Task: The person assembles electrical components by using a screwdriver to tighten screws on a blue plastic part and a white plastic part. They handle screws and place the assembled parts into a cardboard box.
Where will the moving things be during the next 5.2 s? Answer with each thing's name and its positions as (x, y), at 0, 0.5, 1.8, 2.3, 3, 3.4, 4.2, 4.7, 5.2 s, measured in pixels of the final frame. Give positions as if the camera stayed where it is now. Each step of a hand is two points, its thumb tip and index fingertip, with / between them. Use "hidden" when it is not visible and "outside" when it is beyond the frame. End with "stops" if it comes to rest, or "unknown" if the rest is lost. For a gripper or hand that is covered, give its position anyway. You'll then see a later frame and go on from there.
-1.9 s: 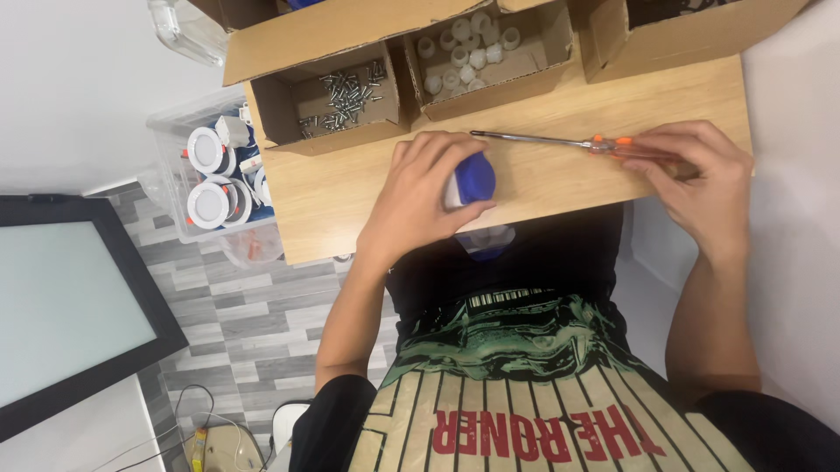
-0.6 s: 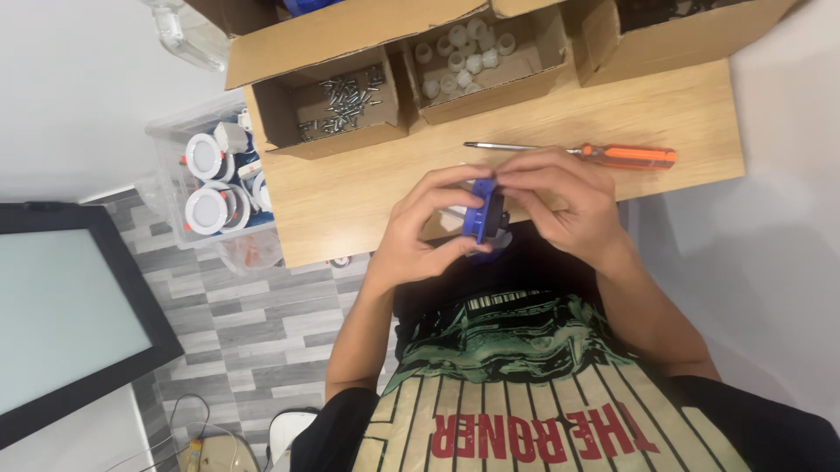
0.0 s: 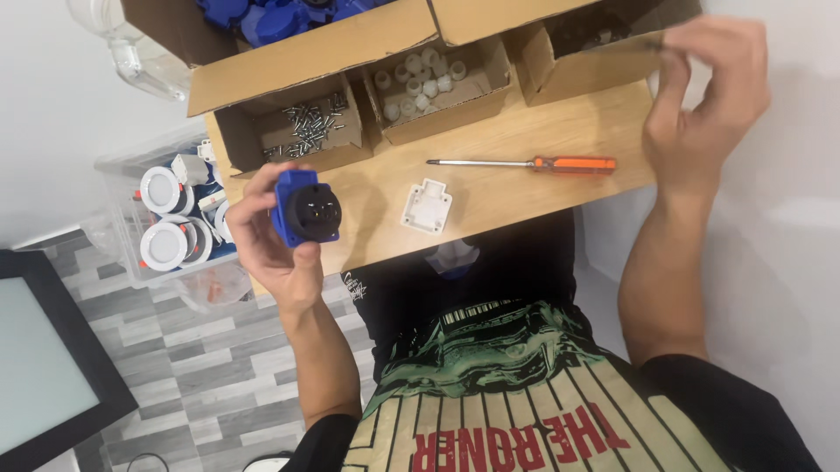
blue socket with hinged lid: (307, 210) (290, 259) outside outside outside outside outside outside outside
orange-handled screwdriver: (528, 164) (517, 176) outside (383, 8) outside outside outside outside outside
left hand: (309, 248)/(275, 202) (242, 294)/(267, 217) outside outside outside outside outside outside outside
right hand: (686, 44)/(668, 45) (496, 171)/(509, 145) (449, 11)/(424, 29) (426, 7)/(380, 34) outside outside (368, 13)/outside outside (405, 14)/(344, 16)

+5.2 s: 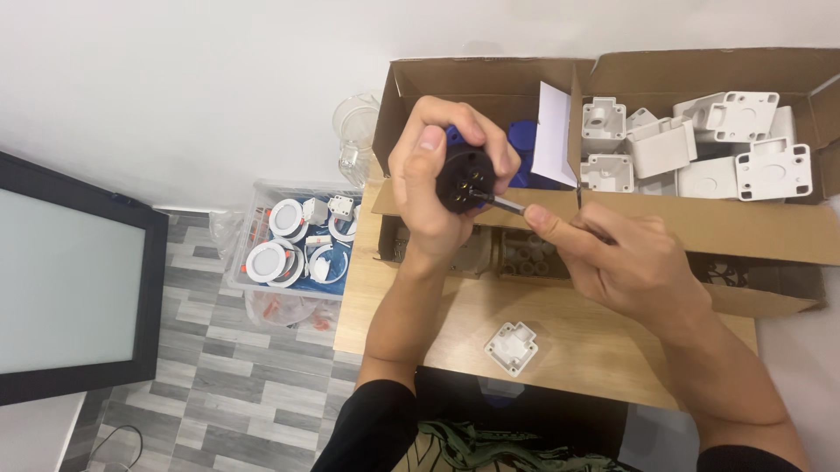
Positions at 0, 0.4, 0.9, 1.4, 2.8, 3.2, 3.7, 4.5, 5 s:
blue socket with hinged lid: (465, 174) (465, 179) (461, 170) (445, 173) (451, 154) (473, 153) (556, 167) (577, 154) (585, 168)
orange-handled screwdriver: (545, 218) (549, 220) (520, 215) (513, 221) (523, 212) (674, 166) (687, 168) (658, 182) (662, 194)
left hand: (436, 132)/(473, 141) (433, 139)/(469, 148) (430, 128)/(471, 142) (413, 139)/(459, 146) (411, 118)/(460, 121) (446, 162)/(490, 118) (531, 185)/(582, 103) (552, 118)/(625, 91) (564, 125)/(637, 106)
right hand: (574, 220)/(535, 213) (578, 219)/(539, 216) (542, 241)/(522, 220) (533, 246)/(515, 218) (532, 227)/(506, 196) (677, 174)/(666, 150) (669, 174)/(667, 148) (590, 218)/(644, 151) (562, 209)/(635, 136)

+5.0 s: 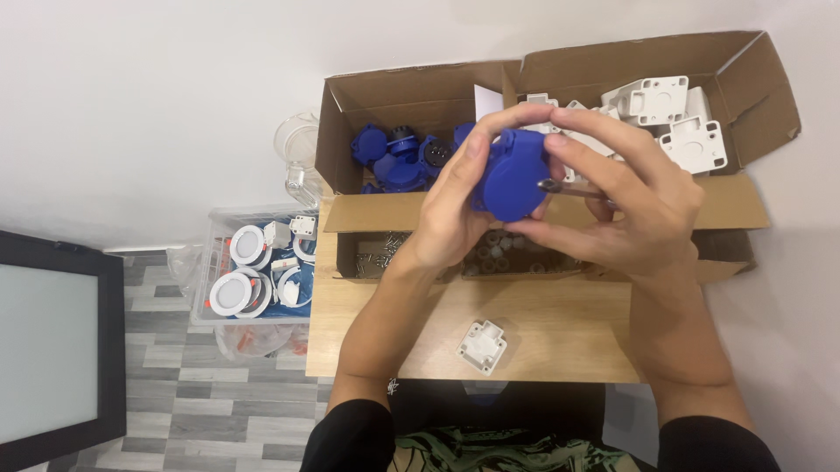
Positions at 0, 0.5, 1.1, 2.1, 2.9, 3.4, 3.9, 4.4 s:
blue socket with hinged lid: (512, 176) (519, 194) (521, 190) (512, 191) (501, 200) (512, 198) (503, 209) (504, 215)
orange-handled screwdriver: (585, 193) (579, 236) (651, 160) (623, 176) (554, 235) (638, 157) (630, 198) (588, 266)
left hand: (483, 138)/(551, 111) (483, 151)/(545, 131) (477, 141)/(556, 134) (468, 153)/(552, 132) (456, 154)/(544, 131) (458, 152)/(548, 151) (461, 166)/(546, 162) (460, 171)/(543, 157)
right hand: (500, 216)/(553, 141) (514, 227)/(547, 170) (620, 161)/(597, 197) (595, 193)/(567, 184) (498, 259)/(540, 179) (622, 157)/(564, 168) (590, 227)/(559, 196) (502, 257)/(539, 199)

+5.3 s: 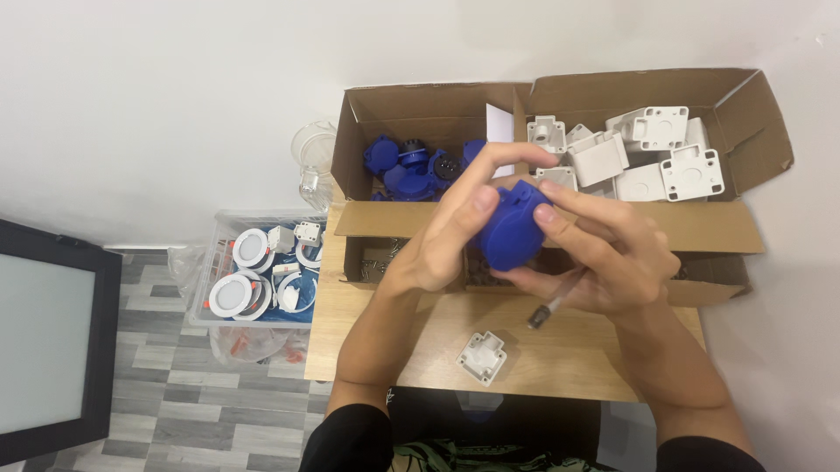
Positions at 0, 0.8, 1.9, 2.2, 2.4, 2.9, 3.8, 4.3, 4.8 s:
blue socket with hinged lid: (512, 226) (516, 224) (528, 229) (531, 233) (533, 234) (535, 234) (536, 212) (536, 215) (537, 222)
orange-handled screwdriver: (566, 288) (624, 250) (624, 235) (618, 229) (614, 225) (623, 217) (630, 230) (643, 222) (641, 227)
left hand: (492, 191)/(552, 164) (520, 250)/(531, 168) (547, 258)/(526, 185) (547, 255)/(536, 195) (548, 255)/(543, 196) (541, 254)/(541, 207) (541, 243)/(533, 178) (541, 256)/(532, 175) (542, 265)/(534, 183)
right hand: (499, 254)/(542, 213) (565, 244)/(587, 188) (571, 229)/(570, 189) (574, 227)/(565, 192) (570, 229)/(563, 192) (574, 227)/(568, 194) (576, 218)/(574, 197) (583, 227)/(579, 185) (587, 221)/(578, 191)

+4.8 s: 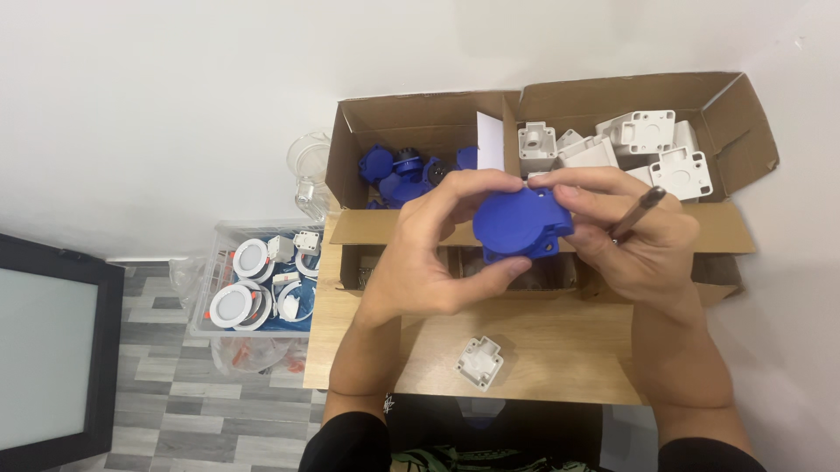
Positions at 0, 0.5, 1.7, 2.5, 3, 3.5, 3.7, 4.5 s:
orange-handled screwdriver: (622, 227) (624, 221) (625, 214) (622, 212) (626, 204) (624, 202) (620, 205) (613, 206)
left hand: (527, 266)/(516, 186) (526, 265)/(518, 189) (528, 262)/(525, 198) (527, 261)/(523, 198) (528, 265)/(523, 199) (528, 263)/(522, 202) (531, 262)/(527, 197) (522, 242)/(519, 191)
right hand: (571, 222)/(560, 193) (581, 221)/(560, 198) (568, 222)/(558, 190) (567, 216)/(555, 188) (570, 215)/(555, 189) (570, 215)/(553, 188) (558, 213)/(537, 179) (545, 233)/(529, 174)

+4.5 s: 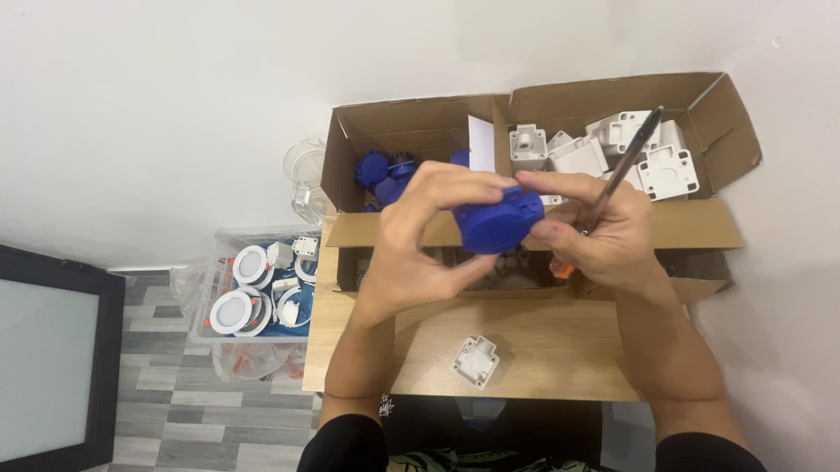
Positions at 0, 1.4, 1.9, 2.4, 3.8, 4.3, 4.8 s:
white plastic housing: (476, 361) (469, 361) (467, 369) (461, 346) (524, 192) (528, 182) (524, 196)
orange-handled screwdriver: (600, 205) (491, 340) (482, 349) (468, 336) (614, 243) (630, 234) (638, 254)
left hand: (511, 241)/(506, 191) (407, 134)/(406, 116) (410, 148)/(405, 133) (419, 150)/(415, 141) (518, 238)/(498, 157) (527, 232)/(503, 150) (503, 227)/(506, 151)
right hand: (536, 232)/(519, 175) (487, 387)/(474, 347) (490, 404)/(474, 359) (484, 364)/(444, 335) (546, 270)/(574, 164) (543, 233)/(574, 155) (552, 262)/(568, 179)

